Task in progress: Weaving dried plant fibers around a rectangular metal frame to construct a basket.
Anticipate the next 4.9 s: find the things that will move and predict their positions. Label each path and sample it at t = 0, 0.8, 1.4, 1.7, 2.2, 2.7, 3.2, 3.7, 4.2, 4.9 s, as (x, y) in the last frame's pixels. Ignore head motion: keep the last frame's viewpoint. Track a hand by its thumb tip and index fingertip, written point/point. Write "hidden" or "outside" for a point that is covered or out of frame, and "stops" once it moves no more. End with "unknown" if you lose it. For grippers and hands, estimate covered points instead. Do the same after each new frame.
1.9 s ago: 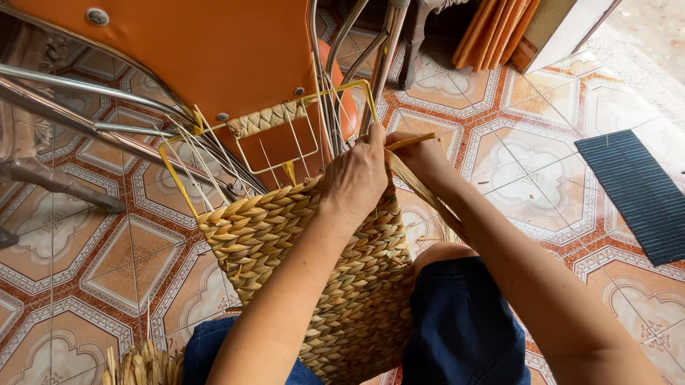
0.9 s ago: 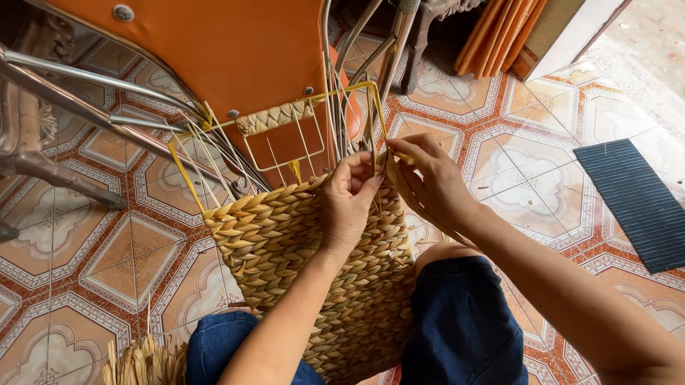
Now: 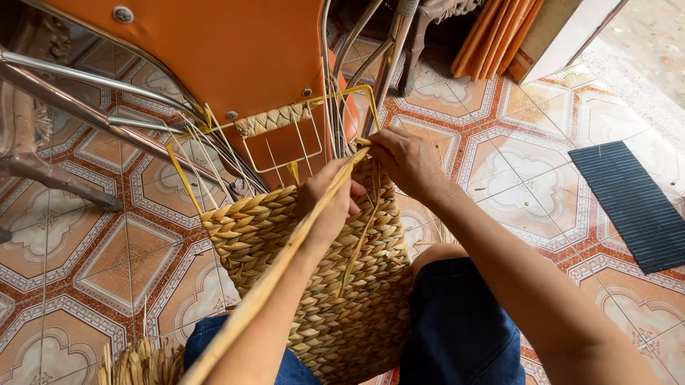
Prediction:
wide dried fiber strand: (276, 273) (240, 233) (226, 189) (234, 217) (249, 239) (247, 242) (245, 246) (234, 247) (258, 250) (244, 255)
thin dried fiber strand: (361, 237) (361, 237) (361, 237) (361, 237) hidden hidden hidden hidden (313, 118) (321, 169)
left hand: (352, 168)/(361, 161) (373, 167)/(372, 156) (350, 162)/(346, 154) (347, 170)/(340, 170) (349, 179)/(349, 173) (339, 187)/(336, 181) (335, 186)/(332, 183) (330, 181)/(324, 178) (347, 158)/(349, 152) (307, 173)/(306, 177)
right hand: (370, 147)/(371, 144) (366, 147)/(361, 142) (369, 154)/(365, 149) (363, 149)/(368, 149) (385, 127)/(376, 126) (411, 126)/(406, 119) (384, 168)/(381, 173) (359, 170)/(352, 158) (363, 155)/(359, 149) (353, 154)/(356, 154)

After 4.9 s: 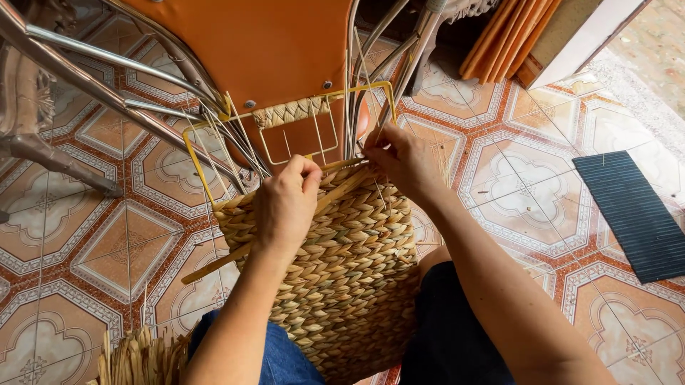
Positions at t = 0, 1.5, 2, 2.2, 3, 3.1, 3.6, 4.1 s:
wide dried fiber strand: (252, 248) (209, 145) (313, 64) (224, 167) (223, 215) (217, 208) (236, 278) (315, 211)
thin dried fiber strand: (334, 166) hidden hidden hidden hidden hidden (344, 120) (313, 177)
left hand: (320, 169)/(318, 173) (349, 162)/(346, 153) (366, 163)/(363, 168) (331, 168)/(329, 159) (333, 172)/(320, 162) (336, 171)/(320, 163) (342, 158)/(340, 161) (312, 180)/(305, 172)
right hand: (367, 152)/(370, 152) (353, 160)/(357, 155) (367, 152)/(363, 150) (355, 160)/(351, 161) (339, 171)/(336, 159) (338, 168)/(336, 158) (355, 156)/(356, 152) (340, 164)/(337, 160)

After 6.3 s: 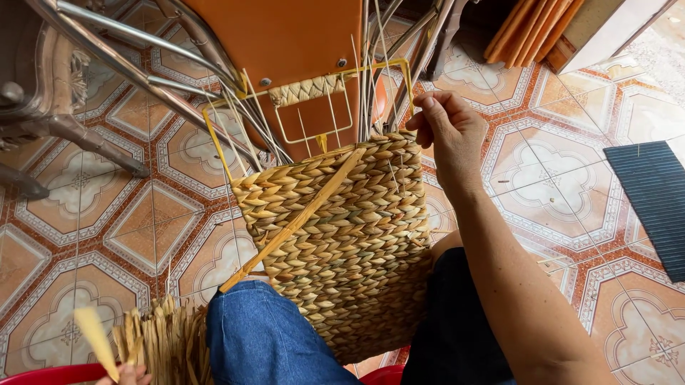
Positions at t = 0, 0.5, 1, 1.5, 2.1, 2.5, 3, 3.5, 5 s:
wide dried fiber strand: (294, 222) (294, 222) (330, 193) (342, 205) (344, 194) (346, 187) (347, 179) hidden (321, 51)
long dried fiber strand: (98, 342) (263, 200) (275, 237) (268, 256) (269, 253) (264, 259) (249, 224) (252, 225) (249, 239)
left hand: (131, 365)/(131, 364) (263, 224)/(273, 210) (303, 207)/(315, 204) (320, 222)/(323, 213) (351, 162)/(349, 149) (353, 169)/(344, 149) (352, 143)/(349, 139) (364, 158)/(361, 150) (352, 151)/(351, 148)
right hand: (429, 98)/(418, 101) (340, 165)/(327, 161) (360, 157)/(353, 155) (360, 162)/(355, 145) (361, 152)/(356, 123) (359, 155)/(352, 142) (367, 140)/(364, 127) (382, 163)/(380, 158) (364, 136)/(362, 137)

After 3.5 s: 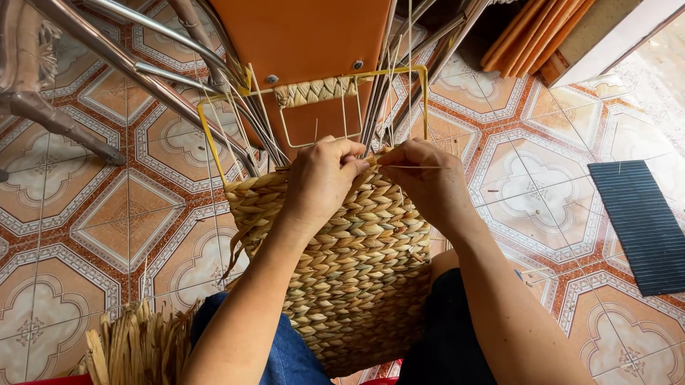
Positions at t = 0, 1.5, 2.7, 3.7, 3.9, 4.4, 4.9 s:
wide dried fiber strand: hidden (326, 47) (197, 189) (249, 259) hidden hidden hidden
thin dried fiber strand: hidden hidden hidden (318, 120) (324, 127) (282, 201) (416, 241)
long dried fiber strand: (244, 230) (239, 245) (300, 162) (234, 258) (351, 253) (370, 224) (384, 259)
left hand: (366, 163)/(363, 154) (354, 154)/(351, 151) (308, 167)/(296, 158) (326, 165)/(321, 158) (326, 151)/(325, 158) (334, 158)/(331, 159) (322, 154)/(320, 156)
right hand: (385, 170)/(383, 164) (365, 139)/(363, 140) (337, 164)/(334, 153) (360, 186)/(344, 145) (351, 169)/(346, 157) (337, 151)/(335, 144) (345, 149)/(349, 138)

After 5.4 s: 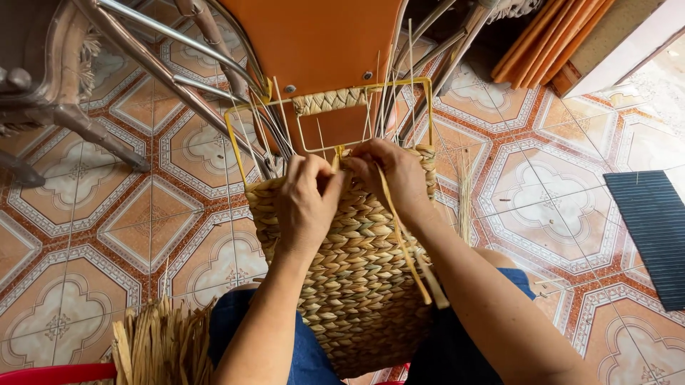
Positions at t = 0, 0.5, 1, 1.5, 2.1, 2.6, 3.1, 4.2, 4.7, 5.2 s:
wide dried fiber strand: hidden (308, 224) (308, 224) (308, 224) (226, 213) (274, 129) (246, 177) (215, 179) (223, 193) (223, 197)
thin dried fiber strand: (405, 241) (415, 122) (283, 149) (228, 190) hidden hidden hidden hidden hidden hidden
long dried fiber strand: (415, 251) (441, 122) (280, 171) (207, 192) (212, 215) (252, 237) (245, 236) (291, 156) (138, 123) (257, 160)
left hand: (337, 169)/(324, 176) (326, 158)/(321, 166) (234, 164)/(247, 167) (110, 232)/(63, 234) (318, 190)/(320, 178) (329, 163)/(335, 161) (305, 174)/(302, 169) (304, 179)/(295, 173) (302, 170)/(292, 163) (305, 149)/(299, 150)
right hand: (355, 158)/(360, 152) (409, 116)/(404, 119) (454, 103)/(433, 108) (449, 106)/(433, 109) (340, 180)/(334, 157) (347, 158)/(348, 153) (336, 163)/(327, 156) (313, 162)/(321, 159) (317, 159)/(321, 156) (321, 160)/(324, 156)

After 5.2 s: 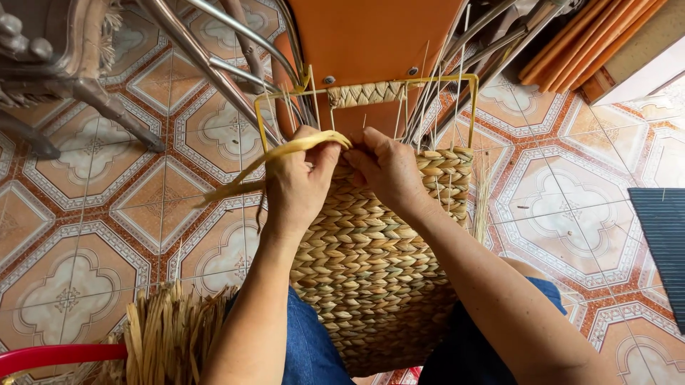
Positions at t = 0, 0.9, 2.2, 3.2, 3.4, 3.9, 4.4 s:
wide dried fiber strand: (252, 187) (311, 175) (271, 156) (251, 185) (258, 185) (255, 175) (290, 172)
long dried fiber strand: (280, 152) (310, 192) hidden (315, 183) (308, 179) (239, 159) (259, 153)
left hand: (334, 144)/(327, 144) (300, 186)/(288, 172) (307, 170)/(299, 164) (318, 198)/(306, 178) (301, 189)/(296, 181) (299, 183)/(296, 172) (273, 154)/(292, 157)
right hand: (348, 156)/(350, 152) (345, 153)/(349, 151) (331, 161)/(335, 160) (332, 155)/(338, 152) (345, 136)/(350, 138) (309, 163)/(314, 155) (313, 153)/(316, 146)

